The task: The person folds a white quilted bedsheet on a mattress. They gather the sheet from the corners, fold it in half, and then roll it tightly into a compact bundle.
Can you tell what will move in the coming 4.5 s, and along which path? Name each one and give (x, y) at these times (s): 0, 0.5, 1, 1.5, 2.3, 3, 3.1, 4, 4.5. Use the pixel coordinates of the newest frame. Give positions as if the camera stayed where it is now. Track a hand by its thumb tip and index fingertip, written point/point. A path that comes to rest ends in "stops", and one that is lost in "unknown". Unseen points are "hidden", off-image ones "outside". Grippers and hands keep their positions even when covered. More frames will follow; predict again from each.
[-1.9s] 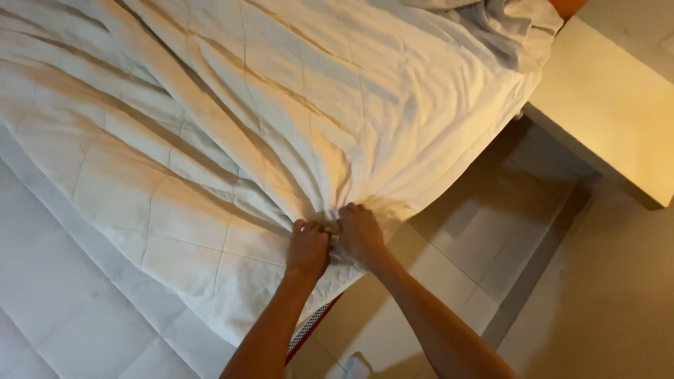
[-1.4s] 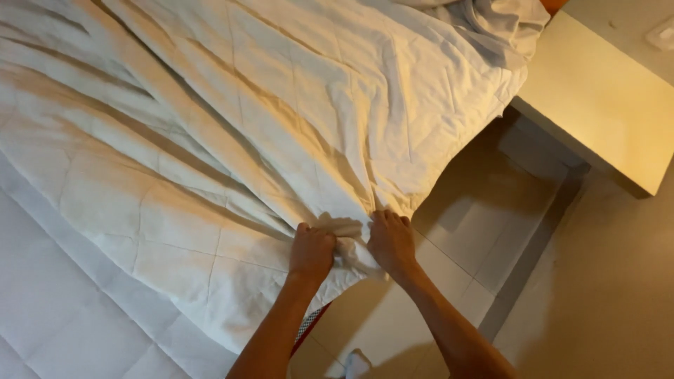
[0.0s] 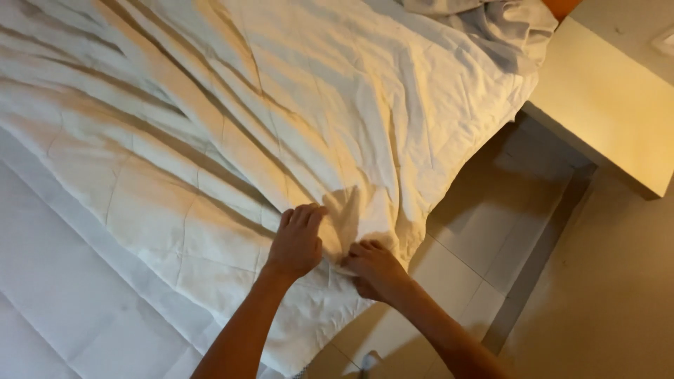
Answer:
white quilted bedsheet: (269, 132) (263, 133) (277, 117) (279, 102) (284, 99) (268, 96) (266, 99) (256, 93) (263, 99)
left hand: (313, 238)/(323, 211) (318, 227)/(329, 195) (347, 186)/(350, 173) (337, 190)/(329, 191) (313, 165)/(313, 166) (267, 139)/(243, 116) (264, 133)/(241, 118) (234, 136)/(233, 143) (257, 142)/(255, 140)
right hand: (351, 276)/(344, 264) (385, 214)/(388, 213) (382, 173)/(392, 163) (369, 168)/(377, 166) (365, 148)/(359, 135) (318, 141)/(317, 124) (305, 140)/(305, 122) (304, 145)/(305, 117) (311, 151)/(306, 127)

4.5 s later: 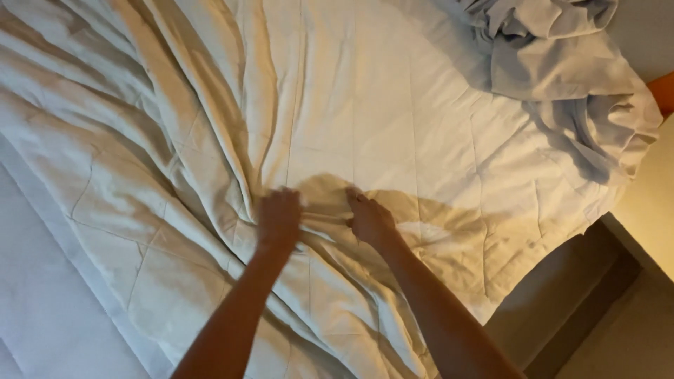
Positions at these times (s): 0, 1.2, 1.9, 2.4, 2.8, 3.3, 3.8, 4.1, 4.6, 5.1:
white quilted bedsheet: (311, 158) (321, 188) (329, 209) (331, 230) (333, 242) (326, 264) (327, 276) (328, 310) (329, 297) (327, 306)
left hand: (295, 209)/(293, 204) (355, 300)/(354, 295) outside/(381, 374) outside outside outside outside outside outside outside
right hand: (351, 223)/(351, 193) (406, 293)/(406, 265) (414, 316)/(419, 290) (409, 318)/(415, 294) outside outside outside outside outside outside

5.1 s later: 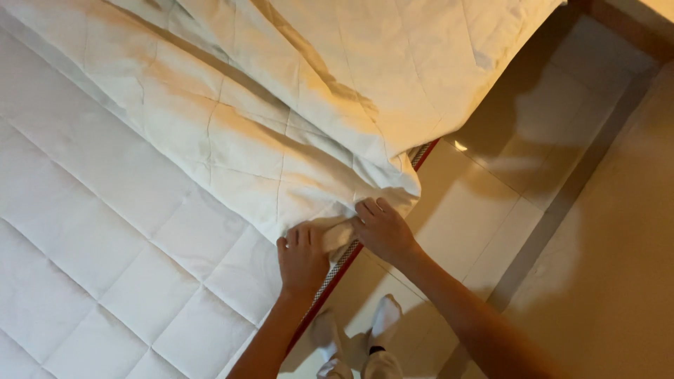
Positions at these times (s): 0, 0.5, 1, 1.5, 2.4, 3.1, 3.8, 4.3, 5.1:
white quilted bedsheet: (316, 74) (315, 54) (309, 37) (308, 36) (321, 30) (296, 34) (325, 18) (333, 32) (309, 72)
left hand: (323, 246)/(317, 231) (261, 188)/(257, 170) (333, 157)/(343, 140) (270, 164)/(264, 148) (318, 152)/(296, 154) (310, 179)/(299, 190) (306, 155)/(277, 151) (355, 243)/(356, 203) (335, 194)/(342, 162)
right hand: (361, 233)/(357, 215) (391, 169)/(394, 154) (352, 154)/(349, 123) (400, 144)/(395, 134) (374, 161)/(374, 152) (399, 161)/(408, 182) (434, 175)/(441, 193) (389, 249)/(388, 245) (379, 214)/(371, 190)

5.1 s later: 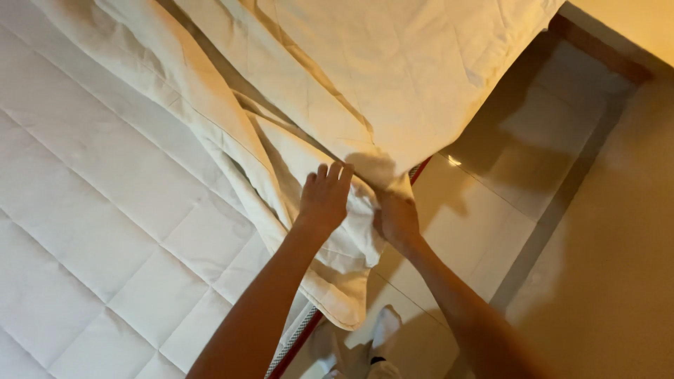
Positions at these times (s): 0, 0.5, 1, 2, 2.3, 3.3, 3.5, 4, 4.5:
white quilted bedsheet: (316, 84) (315, 92) (311, 98) (304, 104) (303, 105) (300, 105) (305, 100) (309, 97) (292, 80)
left hand: (339, 197)/(345, 167) (350, 197)/(350, 195) (343, 172)/(304, 158) (293, 210)/(285, 199) (297, 209)/(289, 202) (371, 239)/(349, 224) (365, 228)/(358, 230) (357, 270)/(346, 267) (342, 298)/(326, 282)
right hand: (380, 216)/(372, 194) (443, 237)/(449, 233) (398, 180)/(402, 161) (401, 177)/(426, 160) (393, 187)/(397, 192) (375, 202)/(387, 213) (366, 210)/(380, 212) (366, 256)/(376, 258) (366, 283)/(367, 276)

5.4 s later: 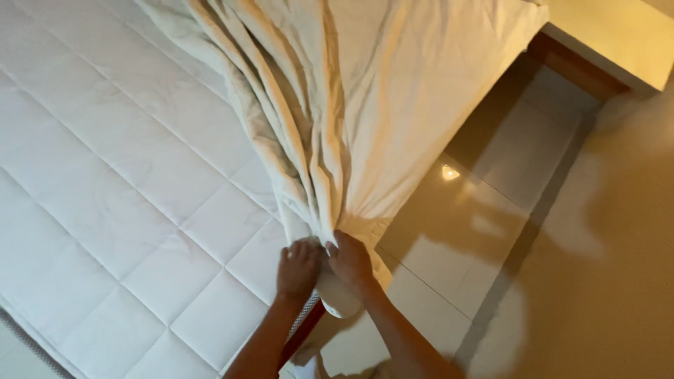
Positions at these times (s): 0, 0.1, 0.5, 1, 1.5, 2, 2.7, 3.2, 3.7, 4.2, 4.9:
white quilted bedsheet: (337, 84) (340, 85) (337, 74) outside outside outside stops
left hand: (314, 264)/(318, 246) (308, 263)/(307, 243) (314, 262)/(311, 250) (337, 267)/(335, 248) (349, 313)/(337, 258) (198, 362)/(167, 292) outside outside unknown
right hand: (328, 242)/(334, 239) (325, 238)/(329, 233) (324, 256)/(340, 227) (372, 258)/(380, 236) (367, 268)/(373, 234) (184, 326)/(211, 268) outside/(10, 195) outside outside outside outside

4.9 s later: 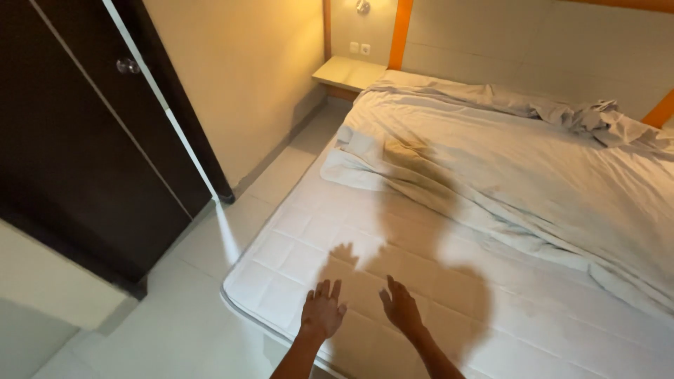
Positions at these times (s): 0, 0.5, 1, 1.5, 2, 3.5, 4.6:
white quilted bedsheet: (505, 174) (505, 174) (505, 174) (505, 174) (505, 174) (505, 174) (435, 135)
left hand: (345, 304)/(336, 280) (305, 264)/(303, 243) (295, 217)/(297, 199) (273, 191)/(280, 177) (262, 170)/(271, 157) (332, 120)/(342, 113) (345, 129)/(353, 126)
right hand: (381, 289)/(390, 275) (344, 258)/(357, 251) (326, 217)/(339, 216) (288, 184)/(303, 184) (273, 168)/(287, 166) (343, 140)/(354, 143) (359, 156)/(371, 158)

